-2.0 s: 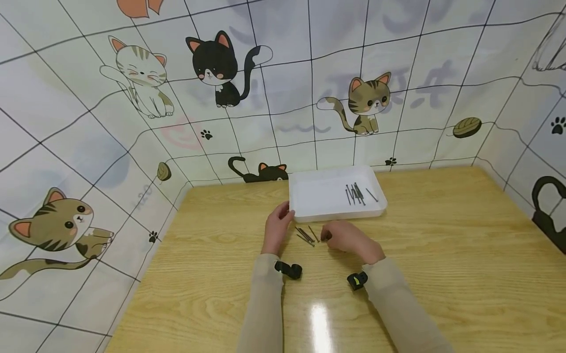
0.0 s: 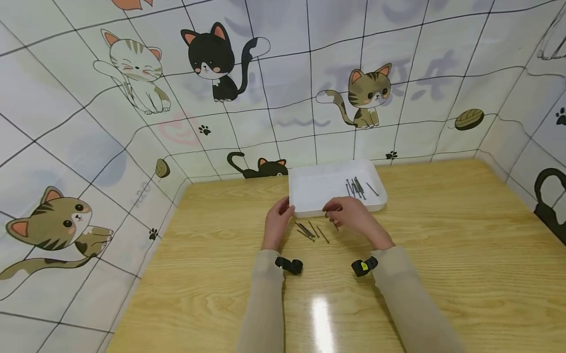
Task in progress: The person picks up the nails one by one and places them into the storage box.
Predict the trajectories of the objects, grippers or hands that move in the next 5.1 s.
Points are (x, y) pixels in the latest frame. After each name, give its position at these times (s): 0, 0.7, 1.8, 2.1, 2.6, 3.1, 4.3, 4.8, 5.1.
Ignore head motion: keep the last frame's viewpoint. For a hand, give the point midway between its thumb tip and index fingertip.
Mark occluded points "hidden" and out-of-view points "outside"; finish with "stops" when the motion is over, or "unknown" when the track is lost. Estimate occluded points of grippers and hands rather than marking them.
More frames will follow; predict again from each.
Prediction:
dark metal nail: (334, 222) (342, 177) hidden hidden hidden hidden hidden hidden hidden
right hand: (329, 211) (342, 169) (345, 178) (342, 176) (333, 174) (332, 194) (335, 228) stops

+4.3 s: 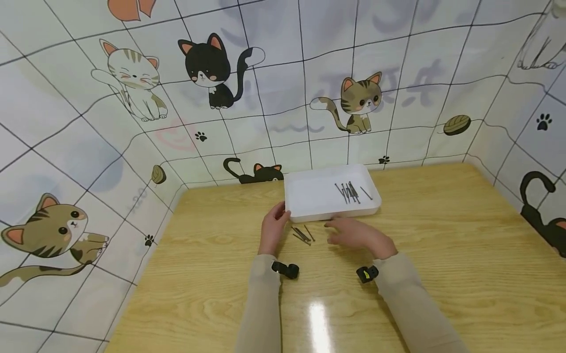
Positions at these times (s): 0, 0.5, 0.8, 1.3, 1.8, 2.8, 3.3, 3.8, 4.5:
dark metal nail: hidden hidden hidden (329, 227) (326, 228) (323, 233) (326, 235) (328, 215) (338, 185)
right hand: (330, 231) (331, 230) (332, 229) (331, 231) (329, 232) (327, 236) (329, 235) (329, 213) (341, 183)

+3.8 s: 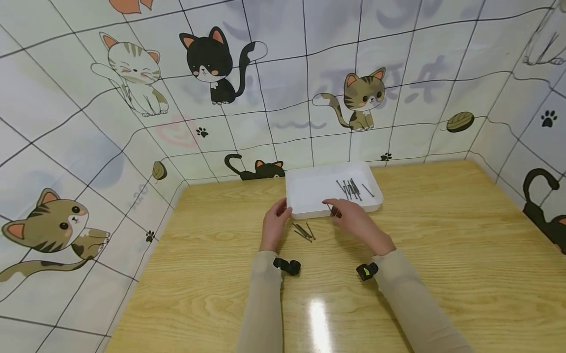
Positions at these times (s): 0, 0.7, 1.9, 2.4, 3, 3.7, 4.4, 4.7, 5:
dark metal nail: (332, 212) (343, 182) (339, 189) (339, 189) hidden hidden hidden hidden hidden
right hand: (331, 210) (343, 180) (341, 187) (342, 188) (343, 182) (337, 188) (329, 201) (327, 204) (323, 209)

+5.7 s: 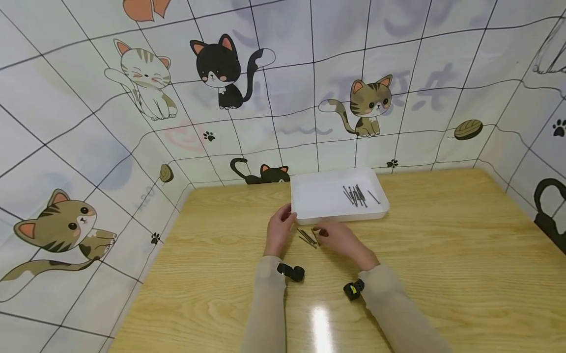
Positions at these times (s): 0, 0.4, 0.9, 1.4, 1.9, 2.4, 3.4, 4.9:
dark metal nail: (316, 237) (315, 235) (313, 235) (309, 234) (310, 234) (317, 224) (331, 203) (340, 190)
right hand: (319, 234) (315, 237) (319, 236) (319, 239) (319, 238) (319, 235) (333, 201) (343, 187)

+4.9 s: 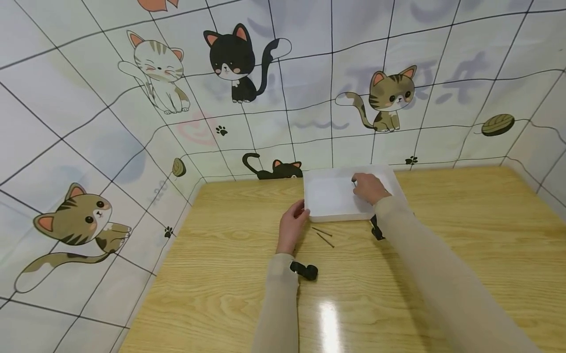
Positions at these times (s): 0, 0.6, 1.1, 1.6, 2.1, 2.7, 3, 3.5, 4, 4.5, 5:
right hand: (358, 185) (361, 184) (360, 178) (356, 175) (350, 187) (340, 199) (339, 203) (333, 212) (325, 227) (323, 232) (326, 236)

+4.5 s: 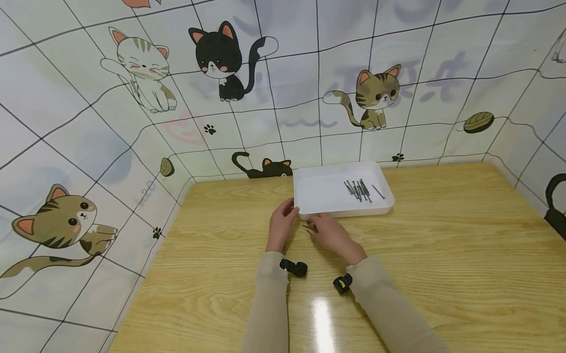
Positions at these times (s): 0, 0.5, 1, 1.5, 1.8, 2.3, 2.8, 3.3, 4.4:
dark metal nail: (308, 227) (311, 232) (309, 233) (308, 231) (315, 222) (343, 191) (352, 182) (347, 185) (348, 190)
right hand: (313, 229) (316, 234) (311, 236) (311, 228) (316, 219) (344, 189) (354, 182) (350, 186) (352, 187)

